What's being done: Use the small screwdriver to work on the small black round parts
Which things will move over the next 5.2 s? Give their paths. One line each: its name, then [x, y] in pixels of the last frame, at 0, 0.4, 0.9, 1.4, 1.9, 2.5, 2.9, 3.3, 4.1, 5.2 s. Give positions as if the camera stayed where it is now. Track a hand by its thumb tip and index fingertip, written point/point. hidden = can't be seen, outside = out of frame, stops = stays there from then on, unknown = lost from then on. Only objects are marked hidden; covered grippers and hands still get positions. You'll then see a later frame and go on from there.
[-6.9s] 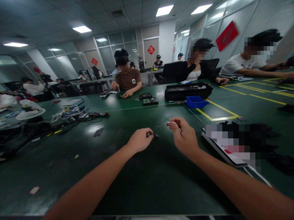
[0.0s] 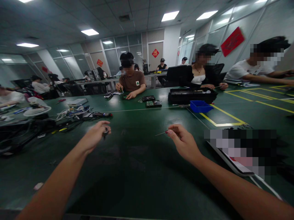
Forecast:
small red-handled screwdriver: [165, 132] [167, 139] [163, 134] [163, 134] [165, 136] [166, 133] [164, 134] [165, 136] [167, 133] [167, 135]
small black round part: [106, 132] [125, 134] [148, 137] [150, 137] [152, 139] [152, 138] [151, 138] [151, 139] [152, 138] [152, 140]
left hand: [107, 129]/[110, 123] [152, 141]/[157, 134] [149, 141]/[153, 135] [152, 142]/[154, 134] [154, 144]/[156, 135] [154, 142]/[156, 133] [154, 143]/[155, 134] [154, 144]/[155, 134] [154, 142]/[156, 133] [154, 144]/[156, 136]
right hand: [169, 130]/[167, 129] [168, 131]/[168, 135] [168, 131]/[166, 130] [166, 132]/[166, 134] [168, 132]/[165, 135] [172, 126]/[170, 129] [167, 130]/[167, 133] [168, 131]/[165, 135] [172, 125]/[170, 129] [168, 131]/[167, 133]

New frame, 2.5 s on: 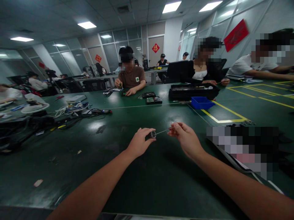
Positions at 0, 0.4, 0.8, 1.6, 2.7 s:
right hand: [173, 123]/[171, 126] [168, 127]/[168, 130] [169, 127]/[166, 132] [173, 122]/[171, 126] [169, 128]/[168, 129]

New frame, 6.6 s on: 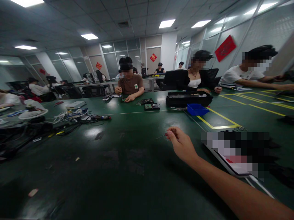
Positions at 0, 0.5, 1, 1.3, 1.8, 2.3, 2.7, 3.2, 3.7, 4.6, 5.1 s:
small black round part: hidden hidden hidden [107, 129] [150, 141] stops

